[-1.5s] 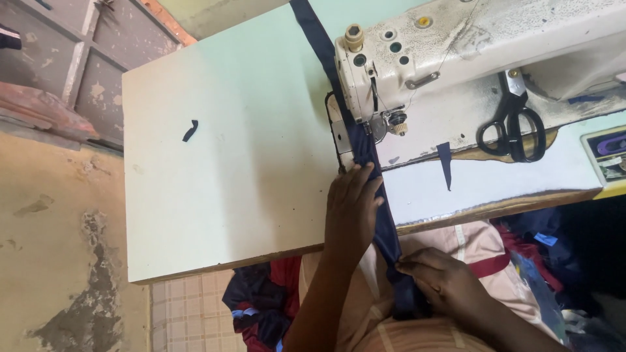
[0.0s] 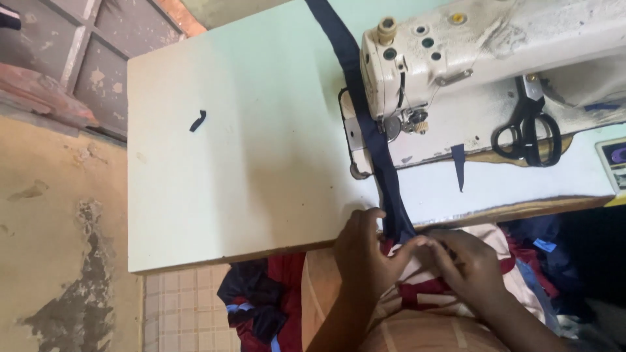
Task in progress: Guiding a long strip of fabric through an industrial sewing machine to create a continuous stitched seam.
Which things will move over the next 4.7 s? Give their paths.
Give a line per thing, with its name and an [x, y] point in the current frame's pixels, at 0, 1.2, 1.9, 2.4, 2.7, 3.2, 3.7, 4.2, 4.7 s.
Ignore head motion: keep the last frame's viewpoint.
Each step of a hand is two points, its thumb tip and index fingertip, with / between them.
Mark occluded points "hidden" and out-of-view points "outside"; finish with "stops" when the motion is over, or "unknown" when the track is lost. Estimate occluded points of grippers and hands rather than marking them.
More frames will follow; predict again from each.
long navy fabric strip: [377, 152] [387, 161] [386, 159] [385, 149] [380, 145] [362, 95] [357, 82] [355, 78] [359, 49]
left hand: [416, 230]/[382, 215] [416, 256]/[418, 260] [385, 223]/[385, 202] [416, 213]/[404, 174] [403, 215]/[396, 178] [388, 156]/[381, 136] [396, 162]/[389, 147] [388, 166]/[386, 154] [383, 113]/[376, 91]
right hand: [431, 245]/[426, 235] [433, 282]/[423, 266] [438, 300]/[421, 284] [429, 292]/[416, 278] [433, 286]/[419, 272] [414, 222]/[401, 211] [406, 197]/[398, 186] [407, 202]/[398, 192] [395, 152]/[389, 149]

